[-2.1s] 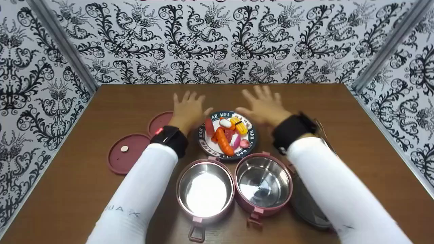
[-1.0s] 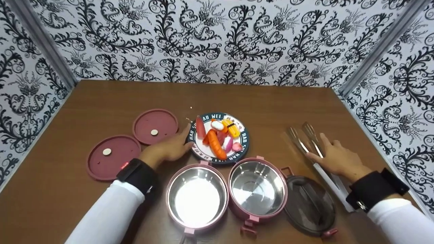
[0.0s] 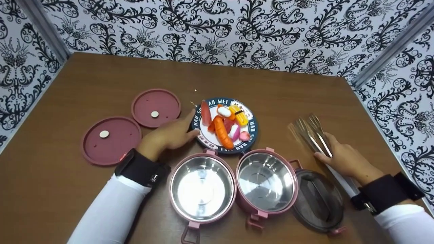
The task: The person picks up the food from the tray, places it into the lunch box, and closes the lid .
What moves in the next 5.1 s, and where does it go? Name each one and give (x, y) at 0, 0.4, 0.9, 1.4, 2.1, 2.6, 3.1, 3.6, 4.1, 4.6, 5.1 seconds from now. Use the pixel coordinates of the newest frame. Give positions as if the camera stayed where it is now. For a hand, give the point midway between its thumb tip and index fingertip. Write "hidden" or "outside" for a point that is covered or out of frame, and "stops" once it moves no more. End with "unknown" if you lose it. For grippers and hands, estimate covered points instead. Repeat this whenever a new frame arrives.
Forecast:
metal tongs: (324, 150) (319, 136) (284, 127) (272, 124) (272, 123) (269, 123) (272, 125) (291, 137) (300, 169) (307, 184) (307, 183)
yellow egg sushi with black band: (239, 115) (239, 115) (239, 115) (239, 115) (239, 115) (239, 115) (241, 113) (252, 114) (250, 143) (259, 166) (256, 170)
right hand: (321, 145) (317, 136) (283, 128) (273, 125) (270, 126) (268, 128) (272, 127) (293, 140) (304, 172) (315, 190) (315, 189)

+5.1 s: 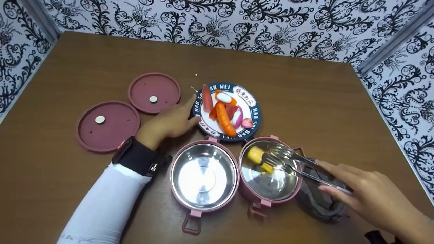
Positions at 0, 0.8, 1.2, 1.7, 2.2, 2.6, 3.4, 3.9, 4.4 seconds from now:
metal tongs: (313, 172) (303, 134) (288, 128) (285, 129) (283, 129) (282, 128) (284, 126) (291, 132) (306, 163)
small pink food piece: (248, 123) (248, 123) (248, 123) (248, 123) (248, 123) (248, 123) (248, 119) (252, 116) (257, 141)
right hand: (320, 178) (308, 140) (293, 131) (288, 132) (285, 132) (286, 132) (286, 129) (297, 137) (312, 167)

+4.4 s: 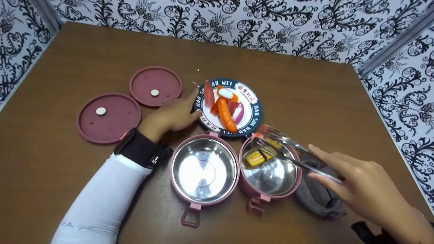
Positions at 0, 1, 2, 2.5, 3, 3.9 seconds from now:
metal tongs: (307, 160) (308, 153) (272, 129) (264, 125) (261, 123) (265, 126)
small pink food piece: (258, 138) (245, 165) stops
right hand: (312, 164) (312, 156) (275, 134) (266, 133) stops

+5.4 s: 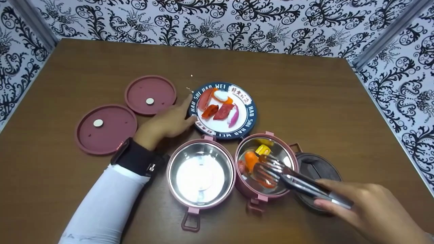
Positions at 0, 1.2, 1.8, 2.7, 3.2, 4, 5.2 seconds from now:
metal tongs: (309, 186) (287, 138) (265, 108) (251, 101) (249, 101) (261, 103) (314, 180)
orange sausage: (258, 169) (251, 175) stops
orange sushi with white rice: (222, 96) (222, 96) (222, 96) (222, 96) (220, 95) (226, 92) (267, 152)
right hand: (316, 195) (296, 147) (272, 117) (262, 114) (259, 112) (268, 112) (324, 193)

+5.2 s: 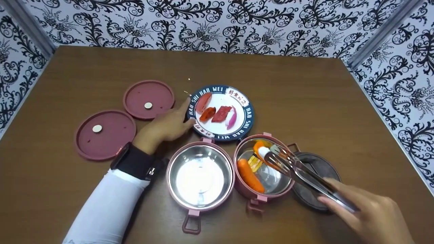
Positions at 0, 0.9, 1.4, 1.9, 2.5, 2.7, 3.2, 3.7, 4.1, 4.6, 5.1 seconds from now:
metal tongs: (312, 180) (321, 183) (309, 169) (283, 143) (262, 122) (258, 119) (251, 114) (245, 112) (244, 112) (243, 113) (248, 118)
orange sushi with white rice: (266, 153) (269, 175) stops
right hand: (322, 192) (330, 195) (320, 181) (291, 151) (262, 128) (258, 123) (251, 118) (246, 116) (246, 119) (244, 121) (249, 123)

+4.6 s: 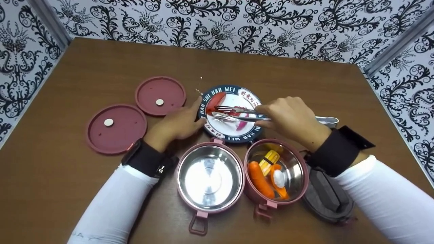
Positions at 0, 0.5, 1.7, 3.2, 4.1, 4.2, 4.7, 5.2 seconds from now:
metal tongs: (256, 115) (261, 121) (273, 134) (260, 161) (256, 115) (256, 113) (253, 112) (251, 113)
red-orange meat slice: (219, 112) (216, 115) (216, 124) (204, 186) stops
right hand: (257, 124) (262, 126) (274, 141) (262, 166) (259, 122) (260, 119) (257, 117) (255, 117)

